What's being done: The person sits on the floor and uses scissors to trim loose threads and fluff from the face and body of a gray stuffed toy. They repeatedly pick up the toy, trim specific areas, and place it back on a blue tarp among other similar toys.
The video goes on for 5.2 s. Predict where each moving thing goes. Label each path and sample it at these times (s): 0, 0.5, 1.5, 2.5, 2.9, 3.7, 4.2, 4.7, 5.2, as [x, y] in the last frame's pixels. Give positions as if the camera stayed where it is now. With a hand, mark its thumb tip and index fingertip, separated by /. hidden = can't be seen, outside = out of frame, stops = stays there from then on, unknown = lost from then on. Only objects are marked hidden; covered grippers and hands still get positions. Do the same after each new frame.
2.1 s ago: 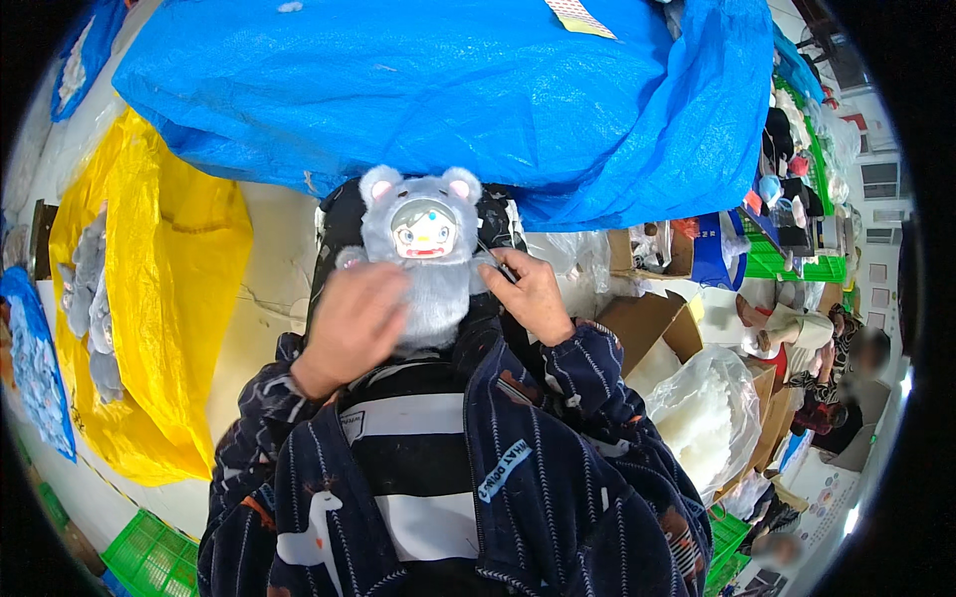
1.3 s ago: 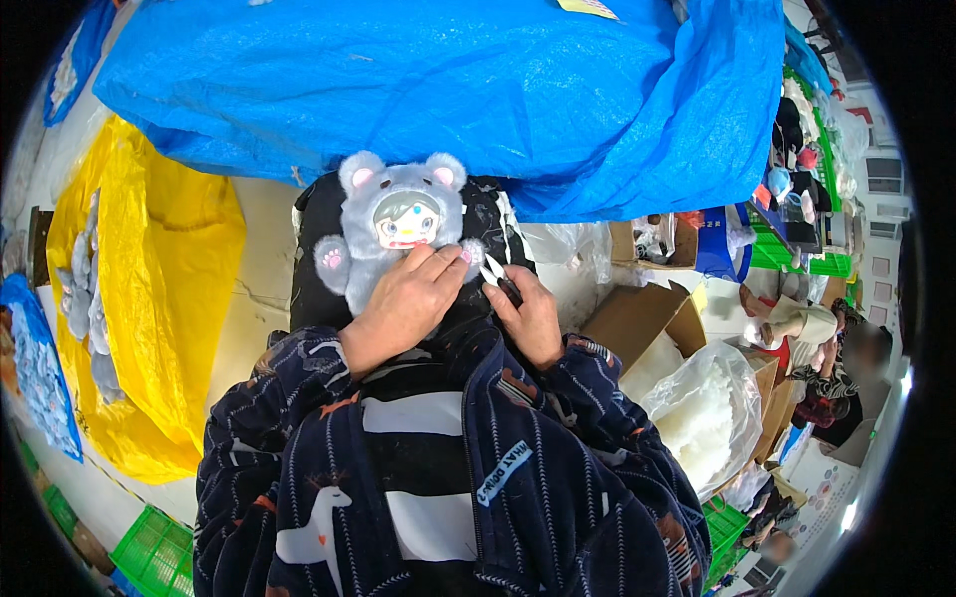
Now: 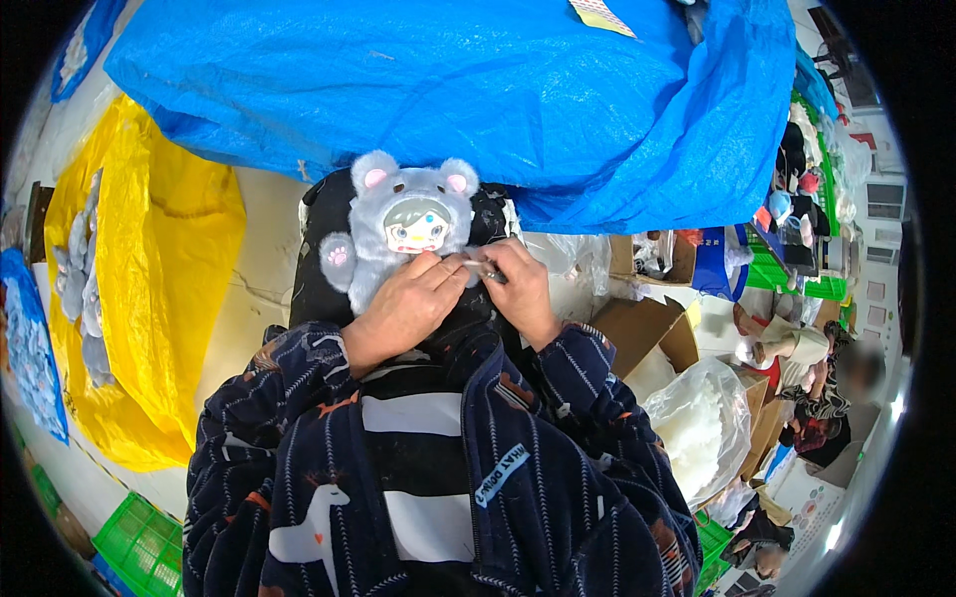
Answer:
gray plush bear toy: hidden hidden hidden outside outside [422, 349] [432, 316] [435, 281] [456, 292]
small thread scissors: [487, 269] [547, 280] [482, 264] outside outside [491, 355] [465, 310] [475, 252] [488, 254]
left hand: [452, 295]/[465, 273] [448, 306]/[458, 286] [389, 318]/[386, 292] [293, 251]/[308, 223] [336, 241]/[347, 222] [406, 375]/[401, 334] [410, 347]/[411, 331] [426, 317]/[425, 296] [422, 306]/[430, 286]
right hand: [474, 269]/[481, 246] [532, 271]/[540, 269] [465, 265]/[469, 255] outside outside [460, 370]/[455, 346] [465, 316]/[460, 295] [463, 261]/[456, 246] [475, 261]/[466, 243]

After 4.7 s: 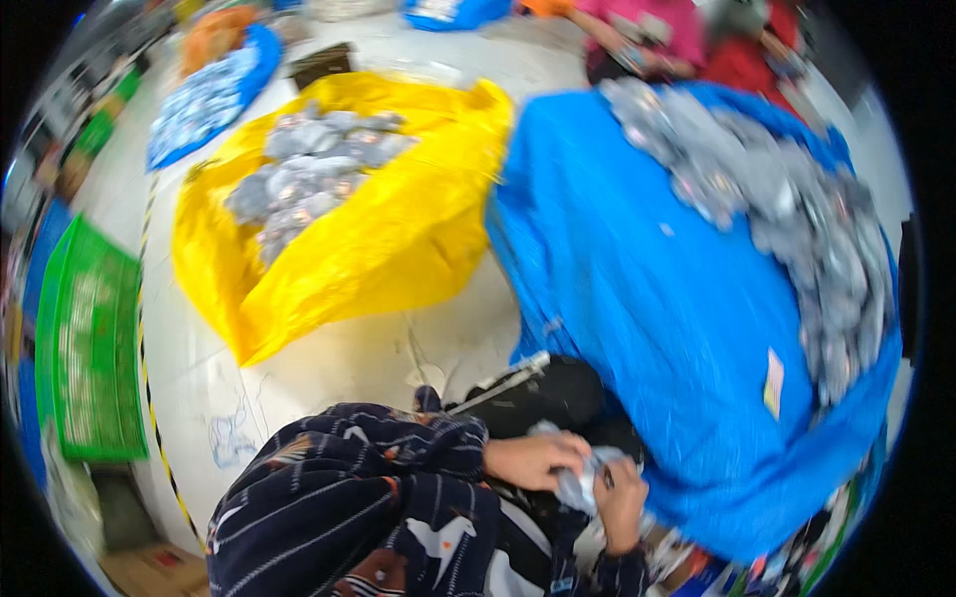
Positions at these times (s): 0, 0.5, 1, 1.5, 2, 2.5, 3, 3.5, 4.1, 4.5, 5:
small thread scissors: [606, 476] [616, 483] [621, 473] [619, 477] [630, 484] [613, 497] [602, 486] [641, 476] [586, 514] [591, 506] [627, 474]
left hand: [559, 489]/[572, 477] [566, 481]/[578, 475] [581, 475]/[578, 473] [569, 471]/[581, 461] [564, 456]/[560, 447] [564, 469]/[562, 459] [568, 457]/[572, 445] [558, 477]/[583, 447] [566, 488]/[587, 471] [561, 492]/[578, 478] [563, 474]/[572, 459]
right hand: [594, 475]/[601, 464] [606, 481]/[611, 468] [615, 474]/[622, 467] [605, 485]/[614, 472] [599, 487]/[599, 486] [599, 488]/[609, 488] [598, 490]/[607, 481] [625, 471]/[621, 474] [573, 512]/[593, 488] [590, 505]/[607, 492] [618, 464]/[620, 469]

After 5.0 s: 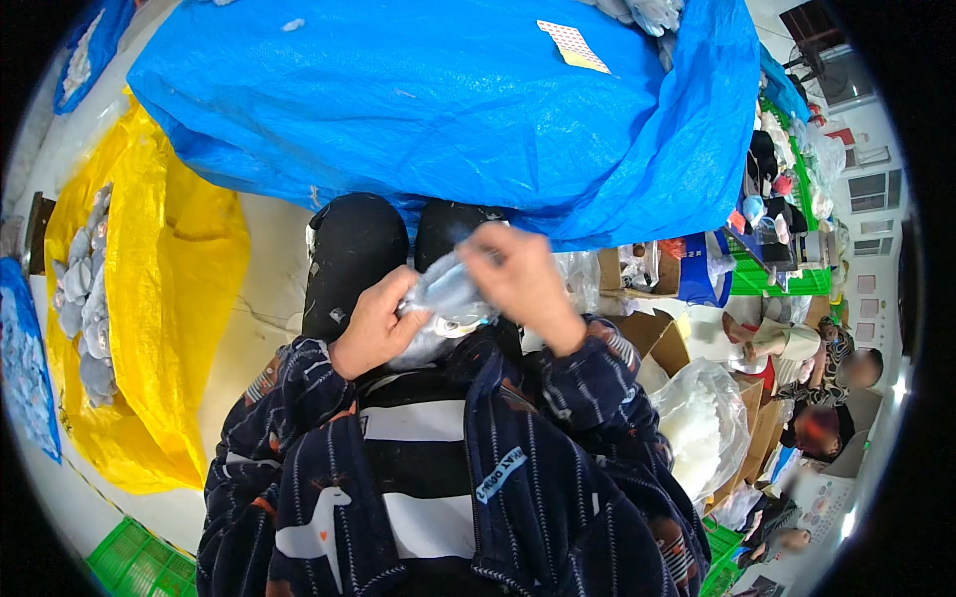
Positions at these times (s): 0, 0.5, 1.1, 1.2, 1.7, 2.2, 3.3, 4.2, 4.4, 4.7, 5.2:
gray plush bear toy: [445, 304] [428, 292] [432, 293] [431, 292] [437, 309] [439, 302] [439, 289] [435, 287] [439, 286] [433, 287] [440, 284]
small thread scissors: [485, 254] [506, 245] [486, 239] [520, 225] [518, 244] [493, 265] [485, 270] [475, 253] [515, 223] [477, 250] [539, 279]
left hand: [425, 311]/[421, 289] [405, 260]/[405, 238] [401, 248]/[411, 252] [399, 248]/[407, 251] [471, 265]/[478, 249] [463, 253]/[451, 249] [435, 289]/[433, 235] [441, 294]/[437, 232] [442, 291]/[435, 231] [439, 290]/[432, 232] [420, 284]/[416, 230]
right hand: [463, 254]/[474, 255] [476, 255]/[477, 247] [470, 242]/[477, 248] [488, 229]/[491, 242] [501, 245]/[486, 256] [485, 276]/[482, 255] [478, 283]/[480, 253] [464, 264]/[457, 236] [498, 244]/[486, 219] [471, 246]/[476, 237] [523, 273]/[527, 282]

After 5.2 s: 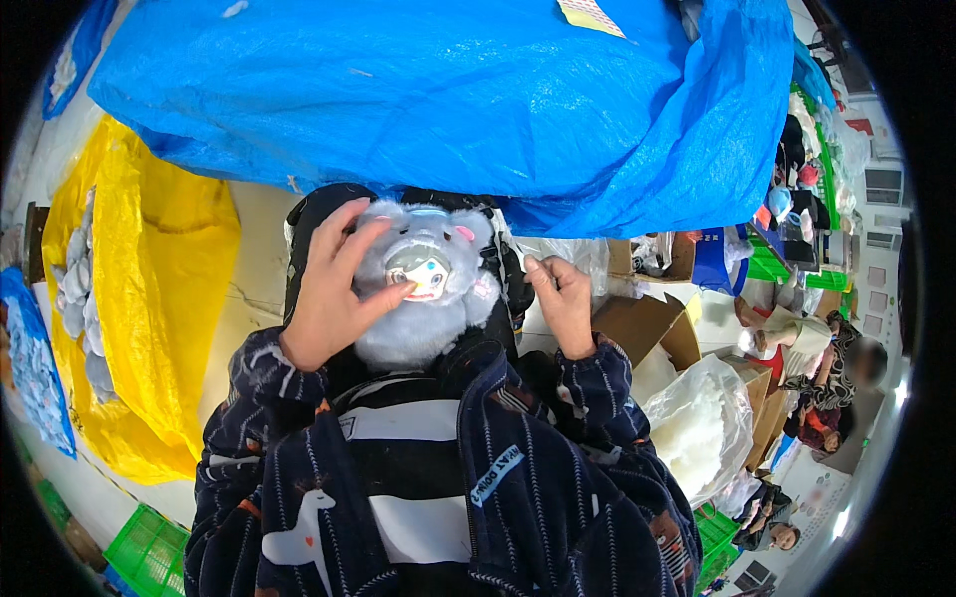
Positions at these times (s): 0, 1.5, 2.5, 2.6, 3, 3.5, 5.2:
gray plush bear toy: [421, 288] [403, 278] [396, 289] [393, 289] [382, 291] [383, 294] [397, 297]
small thread scissors: [538, 273] [398, 283] [359, 278] [354, 282] [372, 231] [388, 226] [472, 271]
left hand: [399, 288]/[391, 228] [360, 310]/[366, 304] [360, 310]/[374, 308] [359, 312]/[372, 312] [343, 314]/[365, 306] [349, 316]/[367, 304] [350, 320]/[342, 313]
right hand: [520, 266]/[525, 275] [382, 290]/[387, 257] [369, 287]/[344, 263] [362, 287]/[337, 269] [350, 240]/[337, 243] [357, 241]/[362, 232] [438, 297]/[441, 284]

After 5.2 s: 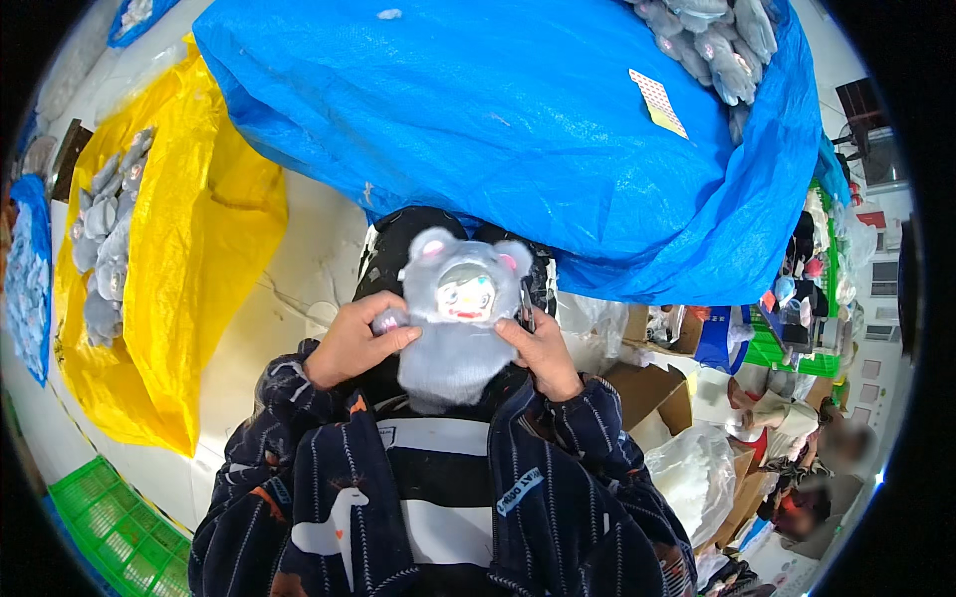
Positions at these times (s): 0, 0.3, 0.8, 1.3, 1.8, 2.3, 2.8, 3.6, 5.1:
gray plush bear toy: [459, 319] [456, 319] [444, 295] [400, 269] [397, 263] [393, 259] [409, 266] hidden hidden
small thread scissors: [526, 310] [534, 306] [498, 314] [487, 323] [465, 313] [464, 302] [480, 289] [496, 279] hidden
large blue tarp: [515, 127] [515, 127] [515, 127] [515, 127] [515, 127] [515, 127] [515, 127] [515, 127] [610, 105]
left hand: [414, 331]/[405, 323] [401, 327]/[402, 298] [410, 319]/[417, 292] [371, 291]/[389, 271] [367, 283]/[378, 269] [363, 268]/[381, 254] [354, 293]/[377, 280] [125, 280]/[135, 236] [671, 86]/[690, 49]
right hand: [494, 327]/[494, 318] [497, 326]/[488, 312] [493, 320]/[503, 297] [459, 320]/[464, 305] [429, 339]/[440, 339] [431, 316]/[435, 310] [452, 300]/[447, 293] [462, 289]/[462, 294] [826, 51]/[817, 54]

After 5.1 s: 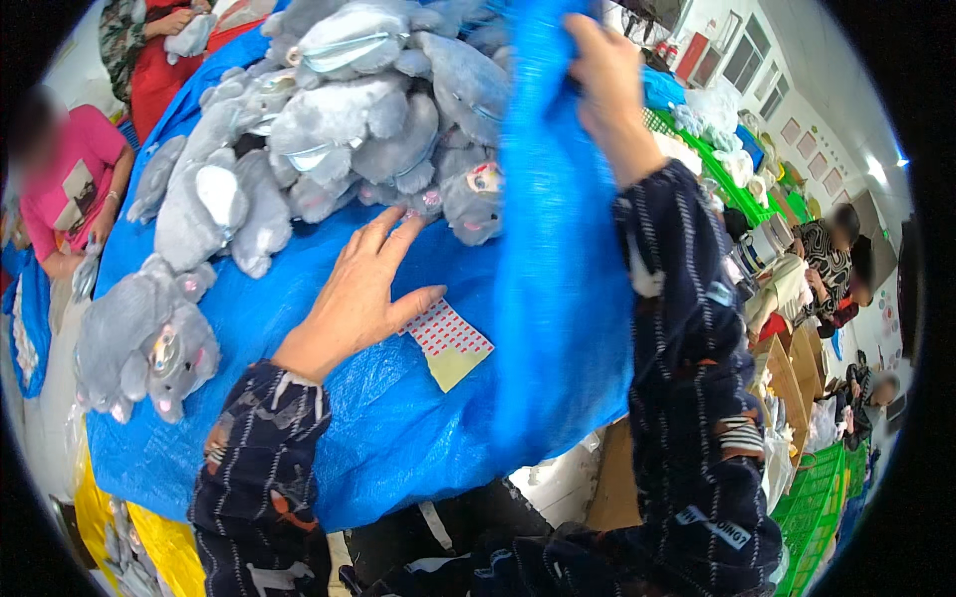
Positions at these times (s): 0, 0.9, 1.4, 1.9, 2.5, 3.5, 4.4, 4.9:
gray plush bear toy: hidden [534, 304] [534, 304] [534, 304] [534, 304] [453, 562] [431, 596] [432, 587]
small thread scissors: hidden hidden [465, 350] [566, 260] [658, 324] [647, 378] [425, 580] [459, 549]
yellow sticker sheet: [447, 342] [447, 342] [447, 342] [492, 253] [642, 328] [631, 342] [608, 403] [608, 403]
large blue tarp: [403, 358] [418, 379] [382, 392] stops
left hand: [435, 300]/[423, 225] [410, 316]/[394, 248] [374, 403]/[364, 359] [369, 459]/[356, 418] [557, 503]/[567, 474] [392, 548]/[384, 522] [417, 581]/[415, 563] [419, 592]/[408, 579]
right hand: [567, 23]/[559, 39] [676, 201]/[688, 202] [459, 370]/[457, 328] [526, 271]/[525, 262] [662, 324]/[663, 315] [617, 385]/[629, 359] [434, 582]/[422, 568] [461, 557]/[455, 538]

